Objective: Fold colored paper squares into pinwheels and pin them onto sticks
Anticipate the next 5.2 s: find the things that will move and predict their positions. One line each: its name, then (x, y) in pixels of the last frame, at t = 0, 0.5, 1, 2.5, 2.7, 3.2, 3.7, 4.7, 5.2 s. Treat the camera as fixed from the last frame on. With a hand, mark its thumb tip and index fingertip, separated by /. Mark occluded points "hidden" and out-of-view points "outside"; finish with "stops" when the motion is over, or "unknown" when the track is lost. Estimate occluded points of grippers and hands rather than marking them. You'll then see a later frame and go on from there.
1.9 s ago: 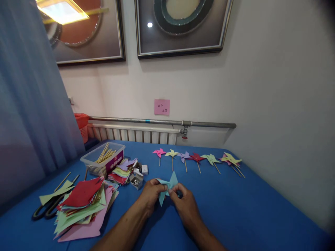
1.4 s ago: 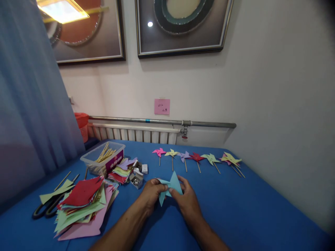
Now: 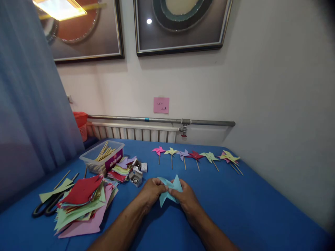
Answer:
left hand: (170, 188)/(166, 188) (170, 191)/(169, 190) (170, 189)/(170, 191) (165, 183)/(160, 184) (166, 184)/(161, 186) (167, 185)/(165, 187) (167, 183)/(163, 186) (169, 186)/(167, 189) (169, 185)/(164, 187)
right hand: (169, 188)/(170, 183) (167, 190)/(170, 182) (167, 191)/(168, 180) (170, 184)/(170, 188) (170, 183)/(170, 187) (170, 182)/(171, 178) (173, 178)/(172, 185) (166, 183)/(166, 188) (169, 179)/(169, 189)

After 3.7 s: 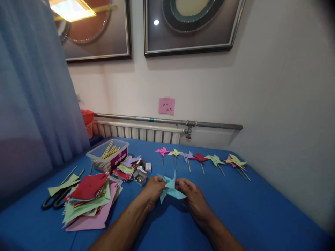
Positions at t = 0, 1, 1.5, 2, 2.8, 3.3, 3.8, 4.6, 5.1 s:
left hand: (172, 184)/(168, 187) (174, 187)/(172, 190) (173, 186)/(169, 188) (175, 186)/(171, 188) (173, 183)/(170, 187) (173, 189)/(170, 189) (173, 189)/(170, 189) (137, 175)/(139, 178) (146, 174)/(147, 177)
right hand: (179, 179)/(177, 187) (171, 184)/(171, 190) (175, 180)/(174, 191) (173, 183)/(171, 191) (174, 183)/(172, 189) (171, 185)/(169, 188) (172, 187)/(170, 183) (176, 186)/(173, 184) (176, 185)/(173, 183)

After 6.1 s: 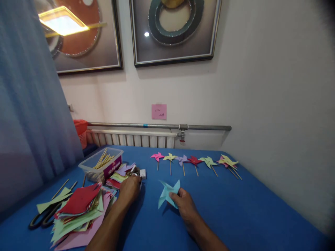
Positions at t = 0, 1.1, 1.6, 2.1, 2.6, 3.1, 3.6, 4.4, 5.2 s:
left hand: (137, 181)/(139, 184) (152, 199)/(156, 202) (155, 201)/(158, 204) (164, 194)/(167, 195) (163, 194)/(166, 196) (163, 193)/(165, 196) (163, 192)/(164, 196) (163, 192)/(163, 197) (163, 188)/(161, 189)

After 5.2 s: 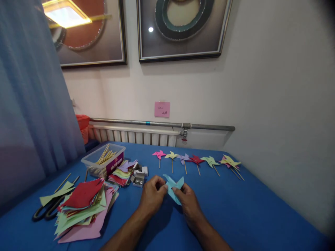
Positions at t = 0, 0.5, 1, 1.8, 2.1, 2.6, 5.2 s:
light blue paper pinwheel: (173, 188) (170, 192) stops
left hand: (166, 185)/(164, 187) (170, 190)/(165, 190) (170, 191)/(164, 192) (173, 194)/(168, 194) (170, 194)/(166, 194) (169, 184)/(163, 192) (107, 150)/(108, 150)
right hand: (172, 184)/(170, 182) (168, 189)/(167, 186) (166, 189)/(169, 189) (166, 191)/(164, 189) (167, 192)/(167, 190) (169, 190)/(171, 190) (168, 190)/(170, 190)

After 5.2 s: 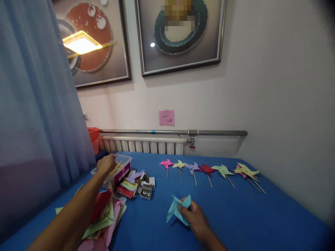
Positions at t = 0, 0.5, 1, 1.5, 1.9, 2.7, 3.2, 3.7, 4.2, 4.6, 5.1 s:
light blue paper pinwheel: (178, 208) (183, 205) (183, 205) (184, 203) (184, 204) stops
wooden stick: (115, 157) (155, 176) (164, 185) (171, 203) (172, 205) stops
left hand: (115, 161)/(116, 161) (156, 180)/(156, 181) (162, 188)/(161, 193) (168, 203)/(168, 210) (169, 204)/(170, 210) (169, 205)/(170, 213) stops
right hand: (176, 204)/(179, 204) (181, 201)/(181, 199) (181, 201)/(183, 201) (181, 199)/(183, 198) stops

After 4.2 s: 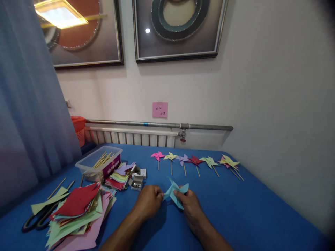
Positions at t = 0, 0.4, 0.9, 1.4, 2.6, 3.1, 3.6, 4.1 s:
light blue paper pinwheel: (175, 192) (175, 192) (176, 191) (177, 191) hidden (178, 191) (162, 168) (166, 169)
wooden stick: (164, 195) (164, 195) (164, 195) (165, 196) (165, 199) (166, 203) (162, 194) (167, 195)
left hand: (160, 194)/(161, 201) (161, 195)/(161, 202) (161, 195)/(161, 203) (161, 196)/(162, 203) (162, 200)/(164, 206) (163, 204)/(164, 208) (165, 186)/(162, 190) (169, 187)/(166, 191)

